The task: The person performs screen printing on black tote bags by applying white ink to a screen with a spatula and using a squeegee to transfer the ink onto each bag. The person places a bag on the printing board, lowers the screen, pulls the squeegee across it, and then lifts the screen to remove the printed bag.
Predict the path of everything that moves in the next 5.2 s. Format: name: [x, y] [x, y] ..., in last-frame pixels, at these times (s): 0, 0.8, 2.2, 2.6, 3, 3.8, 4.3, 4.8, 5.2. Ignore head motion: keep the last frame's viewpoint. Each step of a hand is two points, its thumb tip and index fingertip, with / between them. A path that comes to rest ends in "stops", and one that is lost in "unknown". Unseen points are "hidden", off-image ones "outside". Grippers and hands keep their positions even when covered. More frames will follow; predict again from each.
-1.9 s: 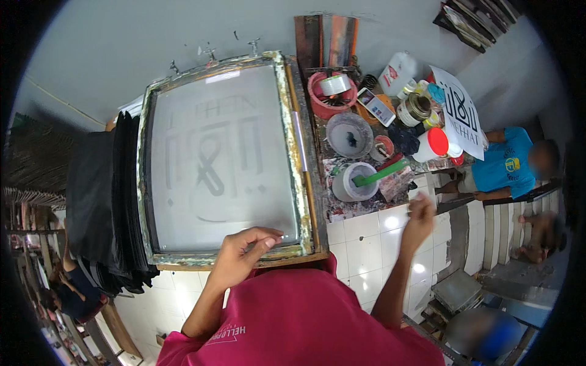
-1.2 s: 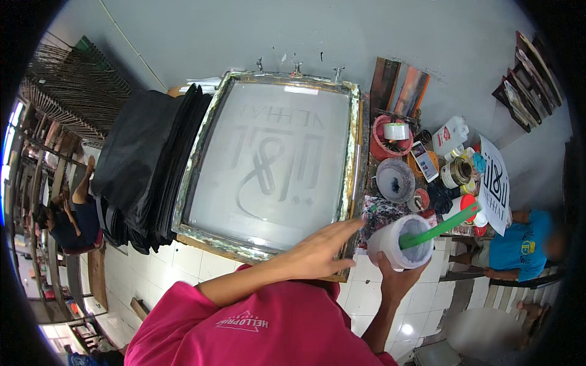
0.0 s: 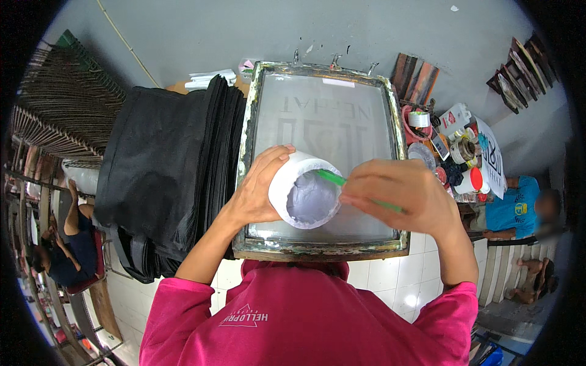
white plastic ink tub: [307, 190] [316, 133] [227, 127] [274, 115] [311, 132] [298, 113] [256, 118] [217, 128] [276, 122]
green spatula: [357, 189] [362, 143] [300, 99] [375, 96] [363, 138] [359, 135] [353, 96] [275, 110] [395, 103]
left hand: [300, 210]/[292, 156] [313, 160]/[300, 108] [247, 155]/[199, 119] [273, 142]/[250, 98] [303, 146]/[291, 103] [303, 137]/[277, 97] [275, 146]/[231, 108] [244, 154]/[191, 122] [282, 152]/[254, 104]
right hand: [357, 204]/[353, 199] [394, 144]/[391, 148] [294, 121]/[291, 117] [389, 98]/[385, 91] [375, 151]/[369, 137] [391, 139]/[382, 136] [361, 95]/[358, 93] [279, 136]/[274, 131] [421, 99]/[412, 96]

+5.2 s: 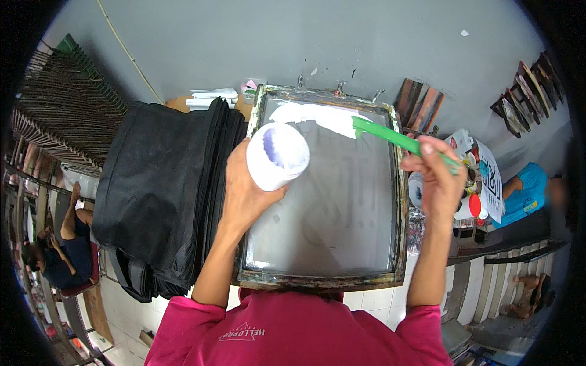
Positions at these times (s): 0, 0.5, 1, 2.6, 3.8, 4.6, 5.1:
white plastic ink tub: [277, 156] [323, 184] [319, 168] [317, 144] [430, 231] [425, 224] [425, 224]
green spatula: [401, 141] [366, 194] [364, 182] [410, 153] [446, 218] stops
left hand: [282, 187]/[255, 137] [311, 201]/[308, 153] [314, 193]/[300, 142] [315, 171]/[298, 121] [427, 252]/[428, 223] [296, 280]/[301, 280] outside/[240, 362]
right hand: [429, 144]/[420, 138] [375, 204]/[367, 192] [397, 187]/[387, 183] [419, 162]/[417, 157] [406, 238]/[425, 225] [535, 92]/[527, 91] [528, 68]/[523, 67]

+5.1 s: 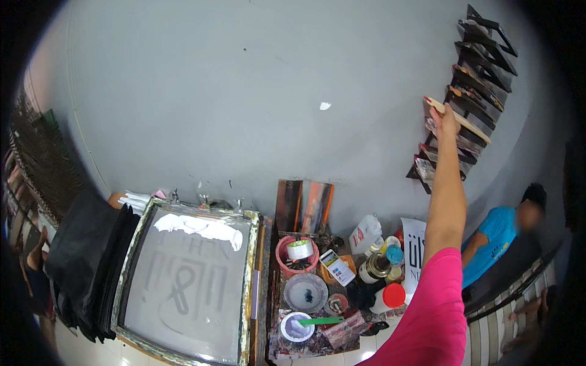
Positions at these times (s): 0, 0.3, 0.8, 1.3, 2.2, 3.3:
wooden squeegee with red blade: [458, 120] [464, 127] [330, 240] [164, 299] [167, 298] [185, 72]
hinged printing screen frame: [188, 282] [188, 282] [188, 282] [188, 282] [195, 283] [221, 145]
left hand: outside outside [203, 300]/[199, 266] [130, 310]/[136, 282] [149, 342]/[122, 313] [100, 268]/[92, 255]
right hand: [447, 101]/[442, 105] [440, 117]/[441, 117] [305, 300]/[317, 269] [159, 333]/[173, 320] [195, 335]/[191, 327] [184, 95]/[197, 70]

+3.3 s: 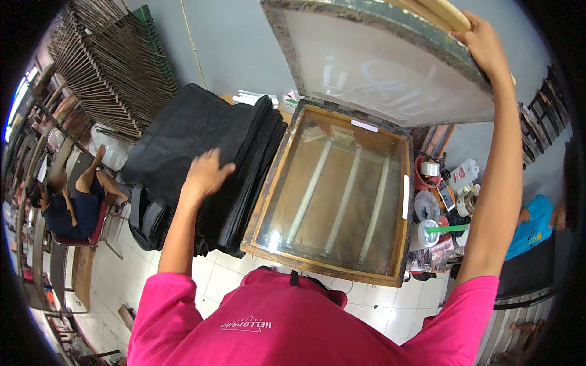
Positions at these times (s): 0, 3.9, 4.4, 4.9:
hinged printing screen frame: [385, 64] hidden hidden [388, 87]
black tote bag: [183, 146] [332, 199] [332, 200] [378, 195]
left hand: [234, 164]/[216, 150] [395, 172]/[375, 137] [398, 169]/[377, 134] [352, 70]/[362, 76]

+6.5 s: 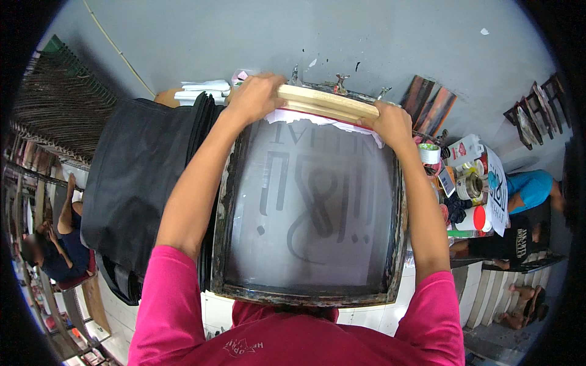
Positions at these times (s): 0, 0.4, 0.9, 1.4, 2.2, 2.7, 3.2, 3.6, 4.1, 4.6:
wooden squeegee with red blade: [325, 104] [326, 102] [324, 107] [321, 130] [320, 167] [323, 143] [318, 99] [320, 92] [343, 149] hidden
hinged printing screen frame: [311, 197] [311, 197] [311, 197] [311, 197] [311, 197] [311, 197] [311, 197] [314, 194] [313, 209] [334, 52]
left hand: [283, 92]/[282, 76] [287, 93]/[288, 84] [286, 106]/[280, 97] [281, 130]/[275, 120] [269, 169]/[270, 153] [234, 212]/[211, 175] [238, 258]/[212, 220] [249, 301]/[225, 261] [238, 300]/[173, 286] [100, 186]/[61, 128]
right hand: [361, 122]/[377, 111] [361, 117]/[380, 109] [352, 124]/[375, 115] [352, 146]/[376, 139] [358, 177]/[372, 171] [363, 162]/[387, 159] [354, 116]/[375, 106] [351, 109]/[369, 83] [417, 266]/[434, 240] unknown

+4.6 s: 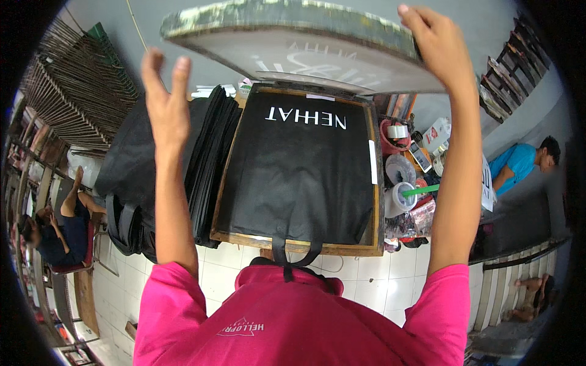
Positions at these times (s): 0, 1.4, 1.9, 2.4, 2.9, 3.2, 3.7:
hinged printing screen frame: [302, 50] [319, 39] [326, 33] [331, 27] [337, 29] [342, 27] [335, 31]
black tote bag: [300, 169] [301, 171] [295, 172] [183, 158] [129, 167] [103, 165] [103, 165]
black tote bag: [133, 160] [133, 160] [133, 160] [133, 160] [133, 160] [133, 160] [172, 157]
left hand: [187, 63]/[155, 51] [242, 171]/[227, 163] [236, 165]/[231, 165] [136, 129]/[139, 126] [76, 172]/[69, 171] [190, 173]/[180, 169] [160, 157]/[157, 159]
right hand: [401, 12]/[409, 18] outside outside outside outside outside outside

